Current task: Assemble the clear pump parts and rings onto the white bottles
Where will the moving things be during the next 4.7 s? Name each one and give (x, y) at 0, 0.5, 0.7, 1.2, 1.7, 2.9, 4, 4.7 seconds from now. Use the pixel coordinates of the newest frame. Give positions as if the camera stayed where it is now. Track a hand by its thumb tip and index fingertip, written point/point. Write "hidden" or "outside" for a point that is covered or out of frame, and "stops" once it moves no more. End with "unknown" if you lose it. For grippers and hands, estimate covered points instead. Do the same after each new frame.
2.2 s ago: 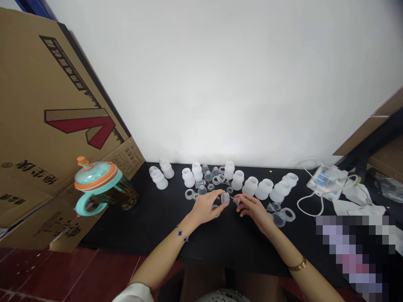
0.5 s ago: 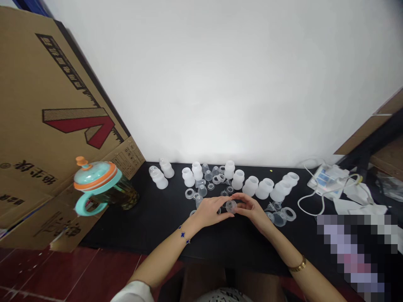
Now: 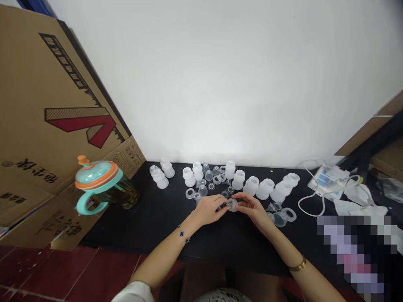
right hand: (237, 206)/(234, 197) (234, 210)/(232, 199) stops

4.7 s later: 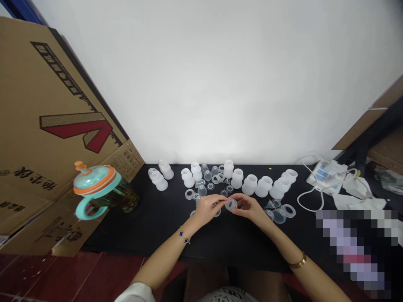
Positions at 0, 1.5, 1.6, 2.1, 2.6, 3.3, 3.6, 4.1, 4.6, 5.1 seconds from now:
right hand: (232, 211)/(230, 199) (233, 208)/(230, 198) (233, 207)/(229, 198) (234, 205)/(230, 196) (234, 206)/(232, 199) (233, 204)/(232, 201) (231, 206)/(229, 204) (231, 206)/(229, 206) (232, 205)/(230, 207) (232, 204)/(232, 208)

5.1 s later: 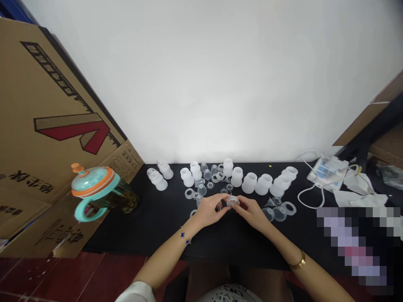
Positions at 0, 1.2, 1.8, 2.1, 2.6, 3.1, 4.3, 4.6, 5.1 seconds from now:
right hand: (232, 203)/(232, 207) (232, 203)/(234, 209) (232, 203)/(236, 210) (233, 203)/(237, 210) (233, 204)/(237, 210) (233, 204)/(239, 211) (231, 203)/(232, 208) stops

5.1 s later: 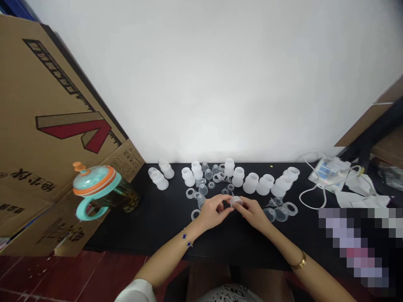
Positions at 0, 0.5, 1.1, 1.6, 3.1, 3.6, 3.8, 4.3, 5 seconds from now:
left hand: (232, 208)/(233, 199) (231, 207)/(231, 197) (233, 209)/(233, 199) (234, 209)/(232, 199) (233, 211)/(233, 201) (232, 207)/(231, 199) (234, 209)/(232, 198) (229, 201)/(230, 195) (229, 203)/(231, 200)
right hand: (234, 203)/(235, 209) (233, 202)/(233, 208) (234, 202)/(235, 208) (234, 202)/(234, 208) (234, 202)/(238, 210) (236, 202)/(235, 199) (235, 201)/(235, 198) (233, 201)/(233, 195) (233, 203)/(234, 202)

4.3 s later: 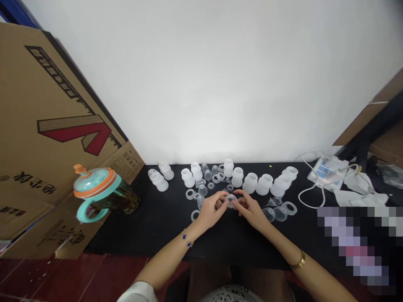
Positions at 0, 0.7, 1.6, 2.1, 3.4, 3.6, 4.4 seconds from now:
left hand: (228, 201)/(230, 195) (228, 203)/(230, 201) stops
right hand: (233, 201)/(232, 195) (232, 203)/(233, 203) (231, 204)/(232, 203) (230, 206)/(231, 204) (232, 206)/(230, 200) stops

